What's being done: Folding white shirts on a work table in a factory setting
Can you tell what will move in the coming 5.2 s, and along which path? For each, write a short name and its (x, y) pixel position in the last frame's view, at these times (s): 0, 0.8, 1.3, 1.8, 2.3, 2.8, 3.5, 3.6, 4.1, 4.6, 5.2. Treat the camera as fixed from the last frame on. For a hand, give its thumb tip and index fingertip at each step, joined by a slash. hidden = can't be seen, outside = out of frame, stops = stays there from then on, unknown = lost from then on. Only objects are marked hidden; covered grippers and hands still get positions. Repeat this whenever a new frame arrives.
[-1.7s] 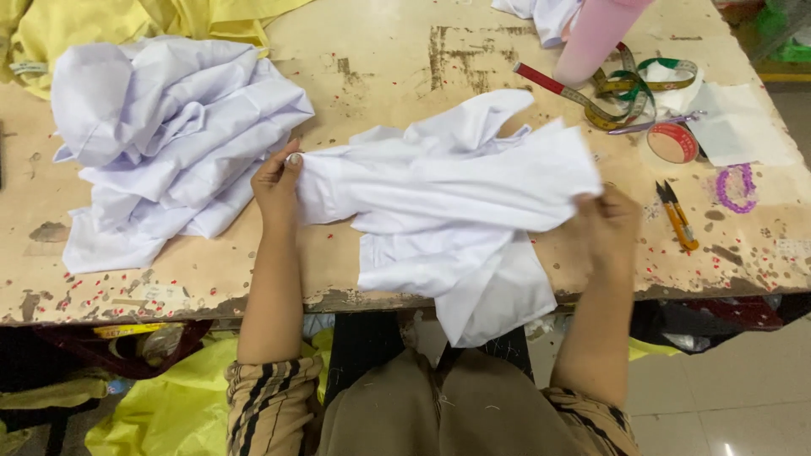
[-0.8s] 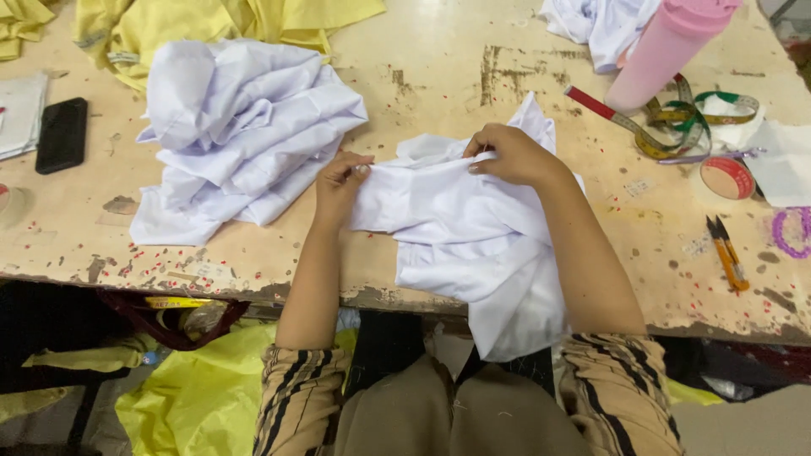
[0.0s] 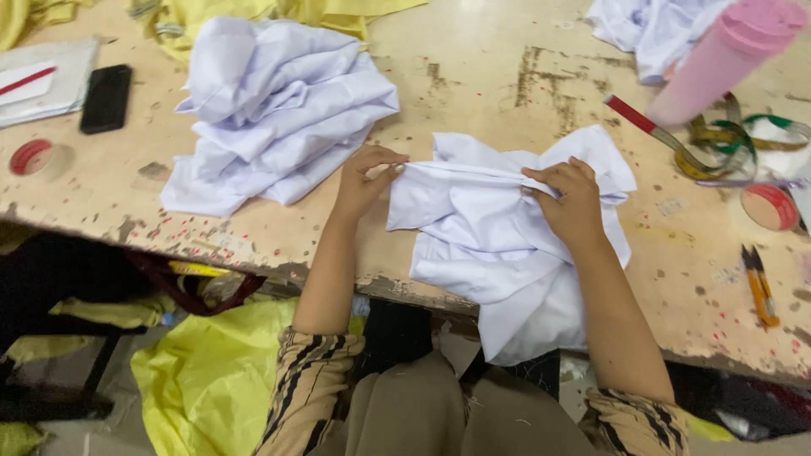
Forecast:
white short-sleeved shirt: (501, 231) (506, 237) (503, 236) (503, 236) (505, 237) (507, 242) (485, 261) (473, 254) (470, 250) (478, 251) (484, 250)
left hand: (403, 169)/(406, 159) (395, 184)/(397, 183) (391, 187)/(392, 185) (394, 186)/(394, 185) (394, 187)/(394, 190) (418, 213)/(421, 188) (427, 208)/(432, 205) (419, 171)/(414, 172) (447, 169)/(444, 168) (452, 174)/(449, 172) (450, 174)/(450, 173)
right hand: (524, 190)/(524, 170) (508, 206)/(501, 177) (513, 175)/(510, 168) (508, 193)/(512, 184) (515, 209)/(520, 201) (513, 209)/(515, 205) (590, 167)/(592, 160) (635, 156)/(641, 161) (602, 190)/(588, 174) (585, 248)/(590, 234) (546, 210)/(563, 173)

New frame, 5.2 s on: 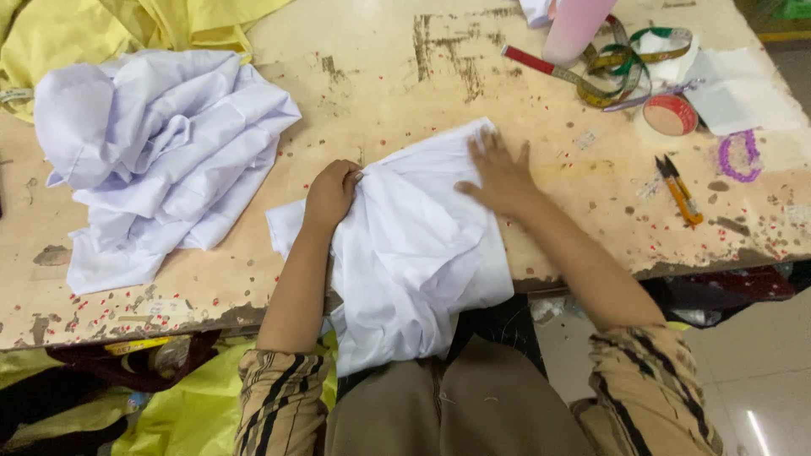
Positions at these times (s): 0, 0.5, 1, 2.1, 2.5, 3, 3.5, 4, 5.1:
white short-sleeved shirt: (412, 241) (409, 236) (416, 236) (415, 238) (416, 227) (413, 234) (397, 220) (391, 229) (436, 231)
left hand: (358, 176)/(359, 174) (353, 168)/(353, 165) (357, 171)/(357, 168) (349, 169)/(349, 167) (332, 148)/(330, 145) (354, 154)/(355, 155) (360, 137)/(358, 131) (353, 145)/(351, 138) (383, 147)/(384, 140)
right hand: (455, 187)/(462, 146) (477, 186)/(467, 179) (500, 144)/(505, 186) (469, 129)/(477, 122) (524, 124)/(553, 82) (456, 263)/(459, 234) (347, 319)/(335, 306) (432, 173)/(438, 151) (510, 202)/(530, 173)

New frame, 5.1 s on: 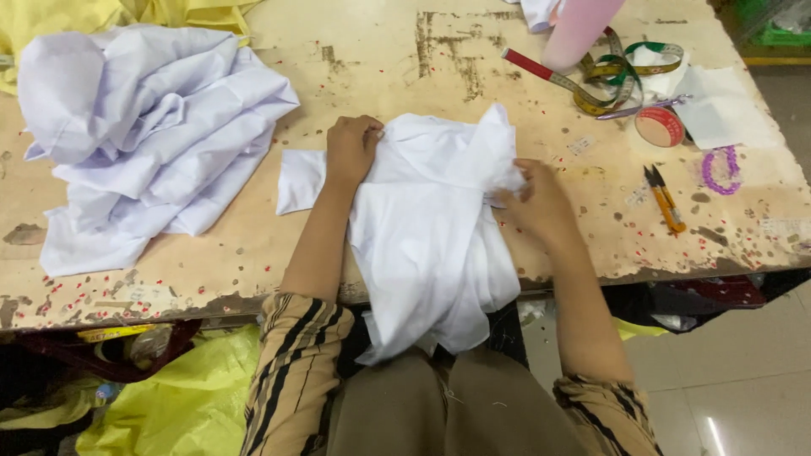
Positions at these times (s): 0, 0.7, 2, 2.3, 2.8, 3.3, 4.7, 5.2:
white short-sleeved shirt: (428, 222) (444, 219) (420, 238) (407, 234) (445, 247) (404, 193) (453, 186) (396, 196)
left hand: (379, 135)/(380, 128) (313, 199)/(312, 181) (311, 204)/(310, 201) (273, 201)/(242, 170) (295, 252)/(289, 235) (293, 207)/(242, 190) (313, 216)/(292, 199) (327, 200)/(300, 173)
right hand: (503, 195)/(523, 168) (394, 286)/(383, 274) (427, 204)/(424, 192) (548, 177)/(551, 157) (602, 221)/(606, 222) (561, 182)/(565, 175) (558, 162)/(572, 130) (405, 195)/(428, 142)

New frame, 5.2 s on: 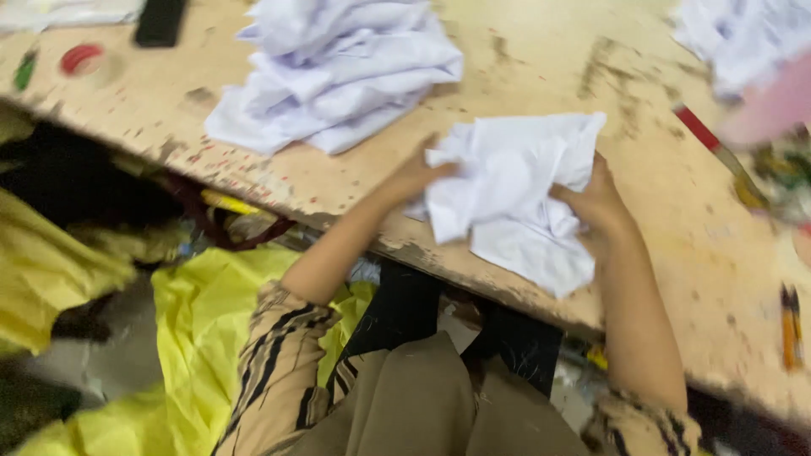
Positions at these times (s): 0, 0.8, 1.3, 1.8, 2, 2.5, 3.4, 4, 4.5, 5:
white short-sleeved shirt: (517, 190) (344, 16) (373, 24) stops
white short-sleeved shirt: (741, 38) (741, 38) (741, 38) (741, 38) (741, 38) outside (633, 234) (798, 307) outside (671, 282)
left hand: (464, 165)/(446, 135) (304, 37)/(276, 25) (486, 132)/(498, 89) (577, 148)/(578, 130) (596, 116)/(596, 98) (601, 97)/(603, 78) (537, 334)/(534, 322) (493, 190)/(511, 173) (490, 169)/(482, 176) (490, 198)/(506, 170)
right hand: (539, 188)/(578, 153) (362, 28)/outside (512, 133)/(518, 107) (593, 135)/(591, 120) (624, 93)/(629, 79) (664, 54)/(694, 28) (651, 184)/(690, 161) (609, 264)/(620, 238) (629, 291)/(641, 286) (677, 223)/(708, 187)

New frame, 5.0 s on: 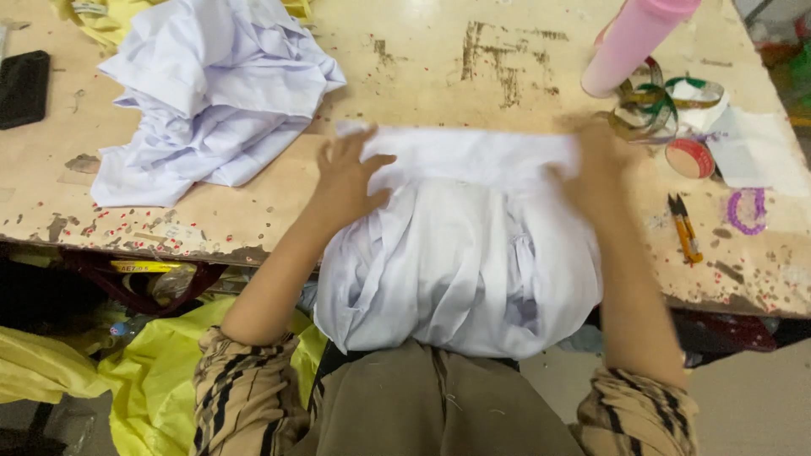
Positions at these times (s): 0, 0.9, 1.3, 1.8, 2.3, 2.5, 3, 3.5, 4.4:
white short-sleeved shirt: (459, 241) (463, 215) (447, 239) (447, 252) (252, 178) (333, 161) (409, 238) (414, 267) (480, 239)
left hand: (380, 195)/(386, 164) (305, 147)/(306, 148) (323, 180)/(320, 181) (357, 164)/(356, 175) (153, 65)/(175, 49) (275, 126)/(289, 116) (390, 173)/(391, 166) (411, 235)/(412, 231) (389, 262)/(394, 240)
right hand: (550, 170)/(565, 130) (624, 155)/(635, 160) (581, 211)/(579, 215) (554, 159)/(564, 158) (388, 300)/(356, 259) (416, 221)/(421, 151) (469, 227)/(477, 187) (456, 205)/(451, 156) (569, 110)/(581, 114)

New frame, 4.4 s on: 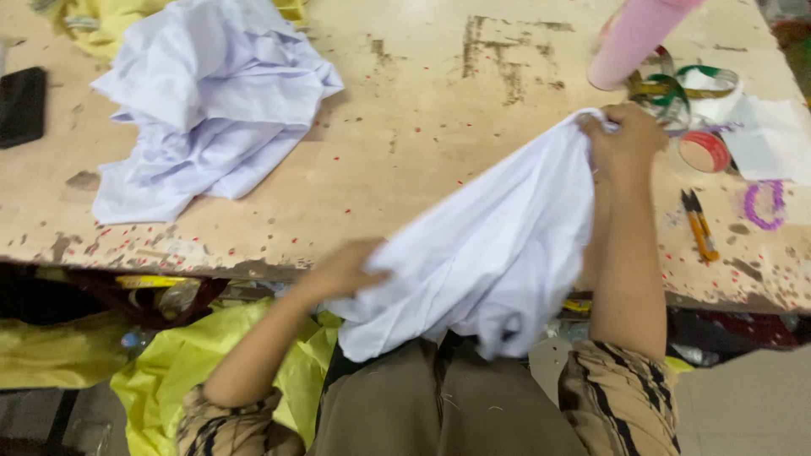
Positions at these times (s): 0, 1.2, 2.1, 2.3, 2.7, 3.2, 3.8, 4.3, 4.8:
white short-sleeved shirt: (488, 253) (471, 228) (478, 211) (468, 209) (507, 223) (474, 213) (484, 216) (529, 197) (520, 171)
left hand: (395, 279)/(399, 254) (374, 168)/(363, 156) (333, 137)/(326, 118) (325, 140)/(331, 130) (387, 190)/(379, 200) (373, 144)/(379, 129) (444, 155)/(443, 142) (444, 189)/(446, 181) (394, 128)/(393, 143)
right hand: (577, 114)/(590, 118) (631, 125)/(630, 132) (630, 138)/(634, 128) (625, 152)/(629, 136) (688, 130)/(694, 149) (559, 113)/(563, 74) (486, 140)/(484, 113) (646, 86)/(644, 83) (681, 110)/(681, 123)

